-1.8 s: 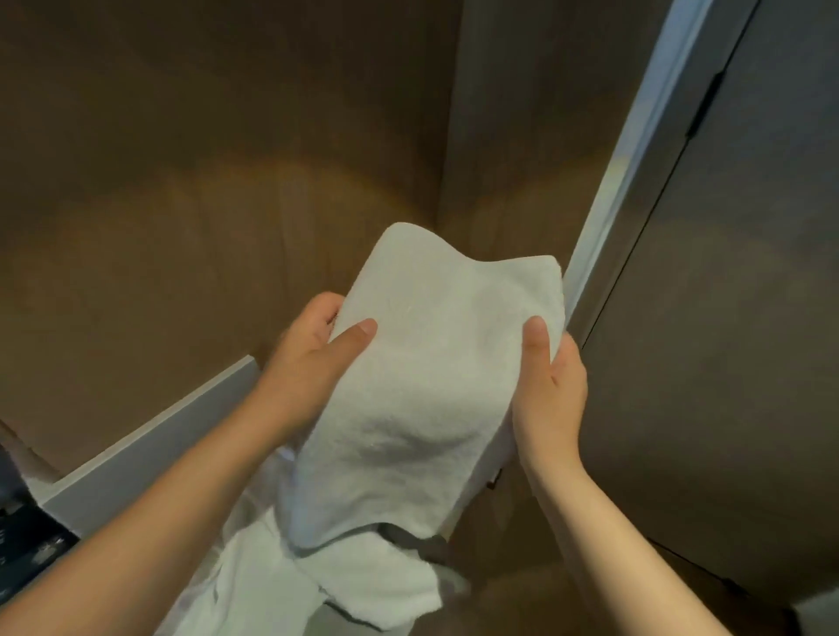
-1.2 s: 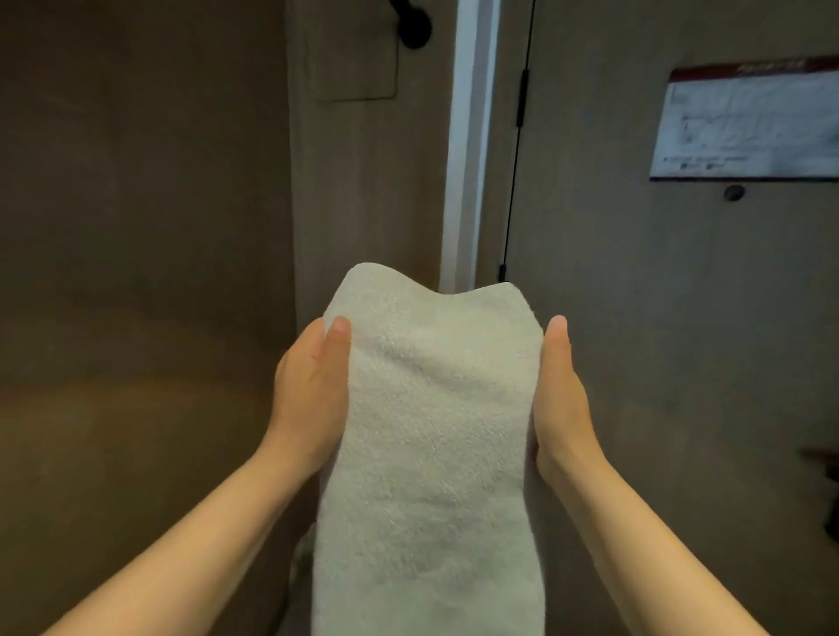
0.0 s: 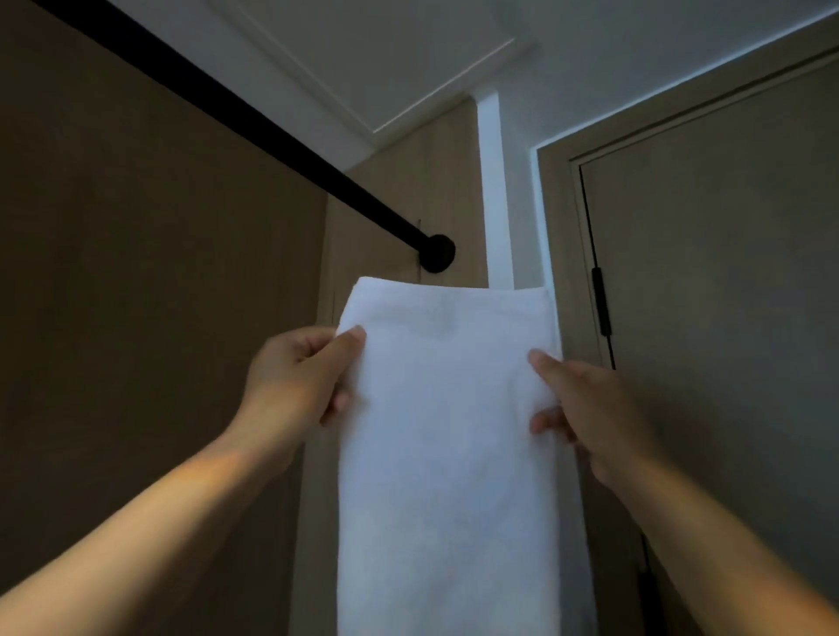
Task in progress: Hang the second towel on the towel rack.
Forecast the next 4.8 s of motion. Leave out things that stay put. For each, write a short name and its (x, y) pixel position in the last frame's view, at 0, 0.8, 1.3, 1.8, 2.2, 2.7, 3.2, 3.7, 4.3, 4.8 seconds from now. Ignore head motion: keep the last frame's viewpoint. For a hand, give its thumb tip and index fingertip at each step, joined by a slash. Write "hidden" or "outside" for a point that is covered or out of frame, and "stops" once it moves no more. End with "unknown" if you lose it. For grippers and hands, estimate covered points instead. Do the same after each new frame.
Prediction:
white folded terry towel: (448, 466) (431, 342) (397, 319) (379, 337) (403, 350) (347, 321) (346, 311) (371, 275) (379, 288) (389, 291)
left hand: (355, 326)/(355, 373) (391, 219)/(394, 203) (410, 197)/(352, 133) (387, 177)/(322, 177) (404, 264)/(367, 198) (382, 188)/(352, 183) (361, 170)/(323, 165) (358, 135)/(323, 151) (361, 228)/(320, 249) (365, 205)/(322, 230)
right hand: (532, 350)/(525, 382) (475, 277)/(492, 236) (441, 201)/(446, 204) (421, 210)/(415, 239) (414, 207)/(404, 229) (416, 201)/(404, 231) (435, 271)/(418, 282) (439, 219)/(433, 236) (436, 229)/(434, 237) (429, 310)/(422, 315)

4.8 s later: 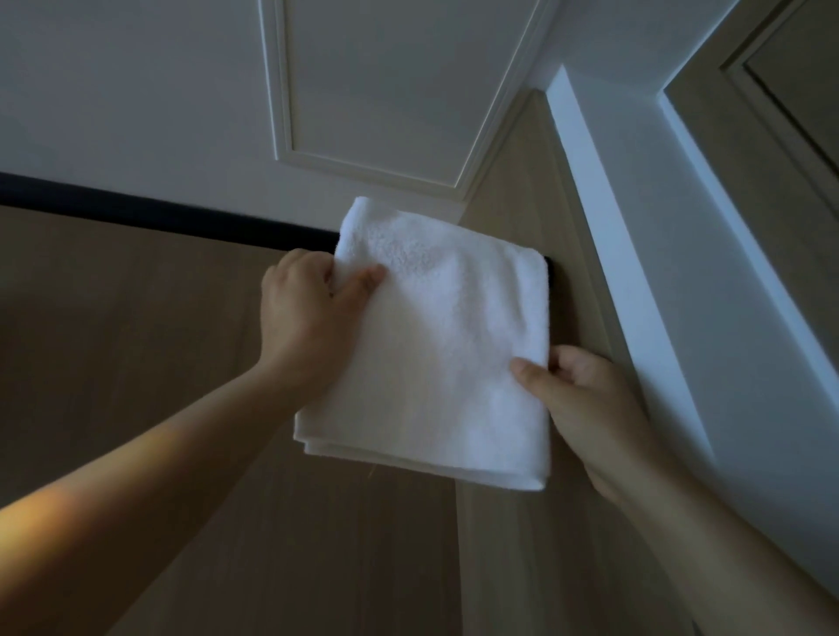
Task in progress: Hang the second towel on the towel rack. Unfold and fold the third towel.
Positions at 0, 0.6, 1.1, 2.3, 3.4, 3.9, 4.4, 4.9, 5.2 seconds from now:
white folded terry towel: (439, 348) (428, 314) (440, 321) (430, 326) (429, 325) (442, 325) (432, 338) (432, 338) hidden
left hand: (374, 260)/(331, 303) (372, 204)/(325, 228) (409, 338)/(368, 364) (352, 409)/(370, 419) (364, 402)/(361, 421) (384, 407)/(374, 426) (371, 465)/(363, 478) outside unknown
right hand: (510, 359)/(507, 367) (506, 294)/(503, 314) (516, 337)/(513, 365) (492, 389)/(475, 379) (517, 382)/(517, 394) (531, 387)/(535, 408) (483, 566)/(491, 528) outside unknown

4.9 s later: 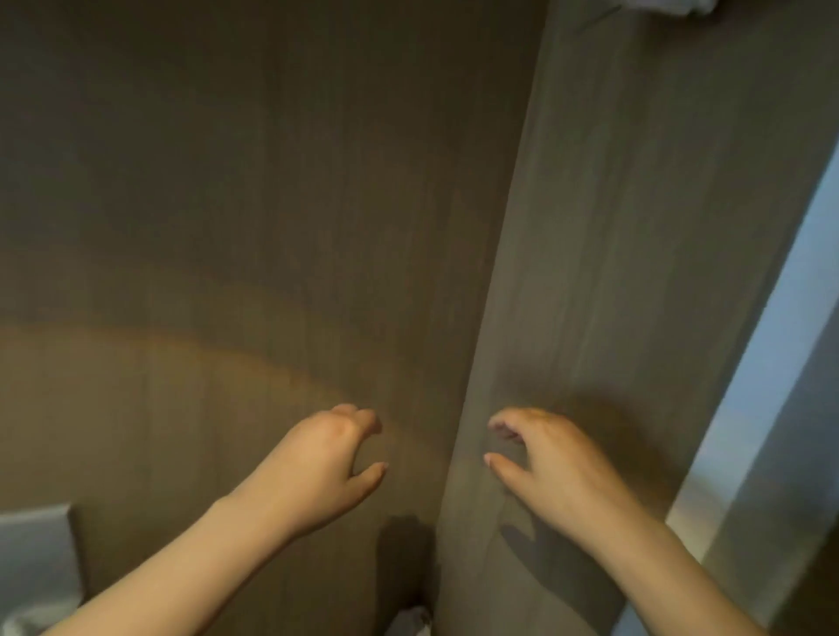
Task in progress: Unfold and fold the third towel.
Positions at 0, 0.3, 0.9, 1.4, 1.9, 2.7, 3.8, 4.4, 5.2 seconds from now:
left hand: (398, 451)/(392, 412) outside/(334, 608) outside outside outside outside outside outside outside
right hand: (479, 453)/(480, 419) (426, 604)/(421, 559) outside outside outside outside outside outside outside

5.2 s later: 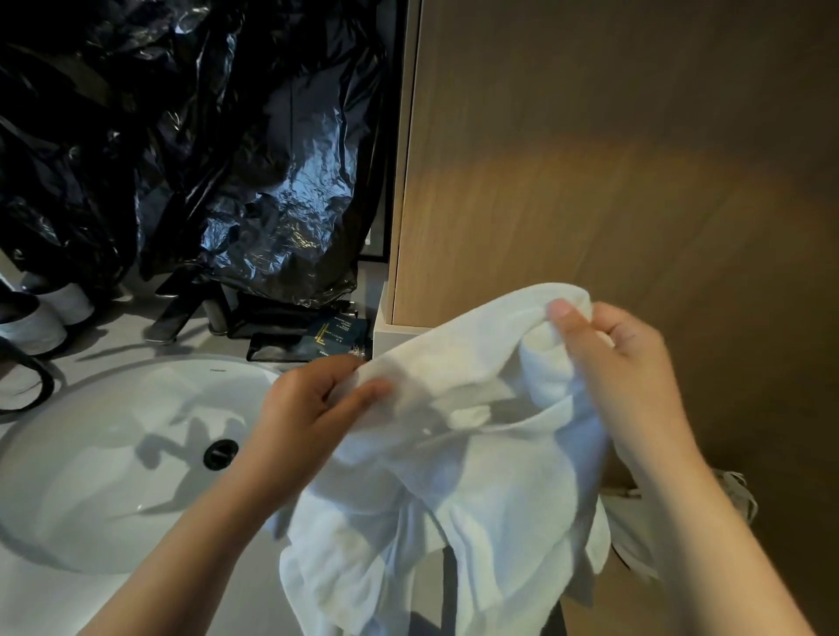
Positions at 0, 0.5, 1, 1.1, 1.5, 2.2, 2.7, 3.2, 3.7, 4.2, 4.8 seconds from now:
white towel with label: (459, 439) (430, 488) (455, 413) (448, 416) (415, 453) (411, 449) (406, 462) (424, 476) (430, 502) (430, 508) (434, 501)
left hand: (388, 380)/(364, 412) (429, 374)/(439, 385) (368, 337)/(394, 336) (368, 332)/(392, 345) (344, 383)/(348, 398) (336, 380)/(346, 387) (344, 381)/(342, 391) (396, 353)/(408, 346) (411, 391)/(423, 384) (419, 410)/(421, 391) (405, 397)/(411, 387)
right hand: (556, 304)/(554, 336) (430, 400)/(427, 384) (530, 279)/(534, 310) (519, 283)/(516, 298) (469, 395)/(457, 368) (444, 424)/(449, 394) (439, 436)/(436, 443) (457, 383)/(451, 386) (442, 391)/(438, 396) (433, 396)/(431, 401) (432, 392)/(431, 404)

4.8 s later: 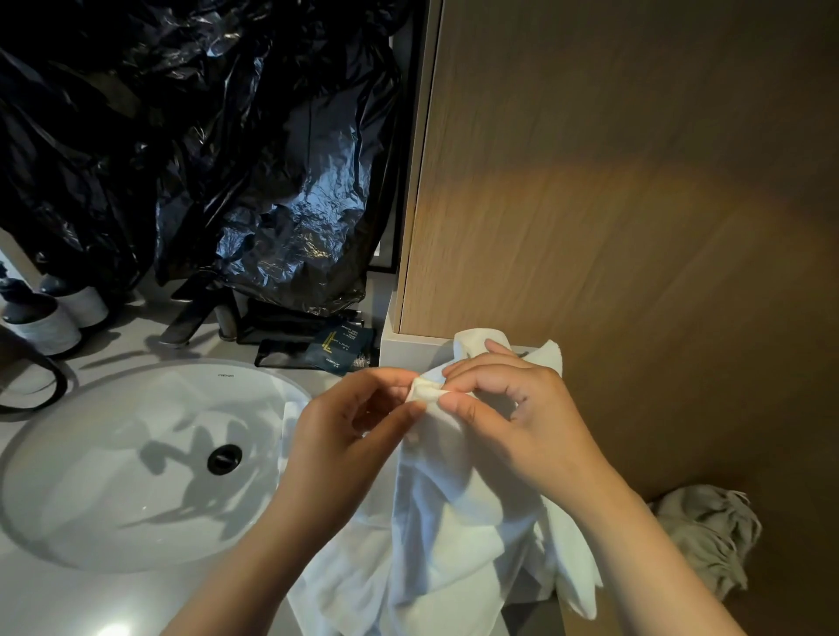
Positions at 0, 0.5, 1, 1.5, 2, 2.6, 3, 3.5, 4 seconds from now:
white towel with label: (439, 505) (427, 483) (405, 415) (401, 424) (418, 379) (464, 315) (453, 326) (474, 352) (499, 418)
left hand: (414, 401)/(420, 391) (368, 324)/(386, 340) (345, 203)/(359, 218) (315, 217)/(328, 225) (276, 195)/(288, 199) (267, 133)/(278, 135) (279, 148)/(289, 151) (444, 192)/(456, 194) (492, 342)/(494, 324)
right hand: (440, 396)/(439, 408) (462, 381)/(461, 409) (485, 372)/(529, 408) (506, 423)/(531, 440) (602, 289)/(619, 343) (733, 128)/(713, 198) (674, 168)/(683, 200) (534, 235)/(528, 220) (548, 304)/(538, 324)

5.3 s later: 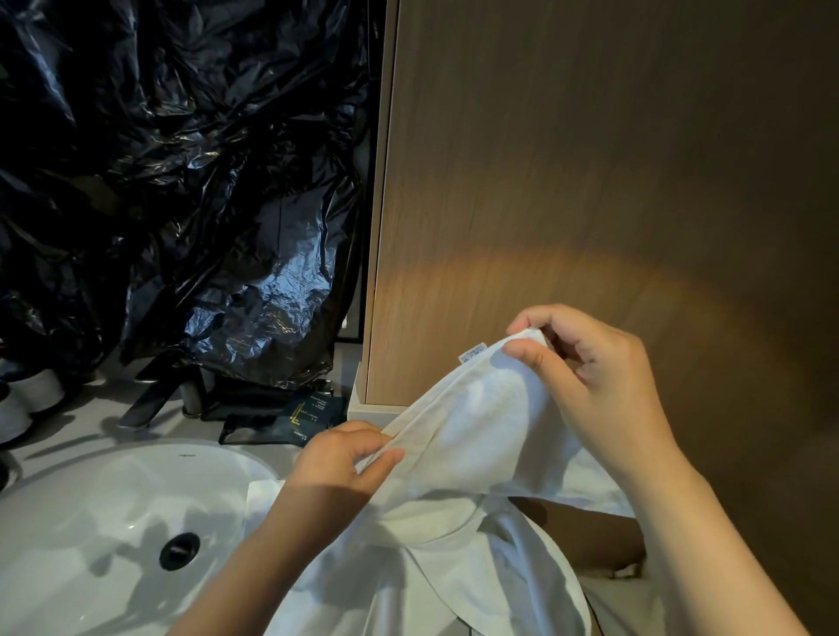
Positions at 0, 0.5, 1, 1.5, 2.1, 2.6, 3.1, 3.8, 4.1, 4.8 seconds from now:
white towel with label: (459, 472) (451, 419) (432, 445) (419, 476) (418, 503) (423, 521) (412, 514) (433, 536) (437, 534) (448, 533)
left hand: (400, 446)/(403, 457) (324, 363)/(326, 379) (332, 296)/(299, 332) (357, 343)/(351, 351) (393, 381)/(388, 395) (425, 422)/(418, 417) (390, 419)/(386, 401) (420, 448)/(423, 436) (423, 476)/(415, 466) (424, 476)/(415, 489)
right hand: (511, 342)/(502, 335) (565, 242)/(559, 244) (601, 264)/(592, 266) (591, 339)/(584, 343) (561, 379)/(565, 371) (475, 430)/(469, 444) (471, 435)/(469, 446) (452, 421)/(439, 411) (467, 414)/(468, 411) (491, 397)/(497, 397)

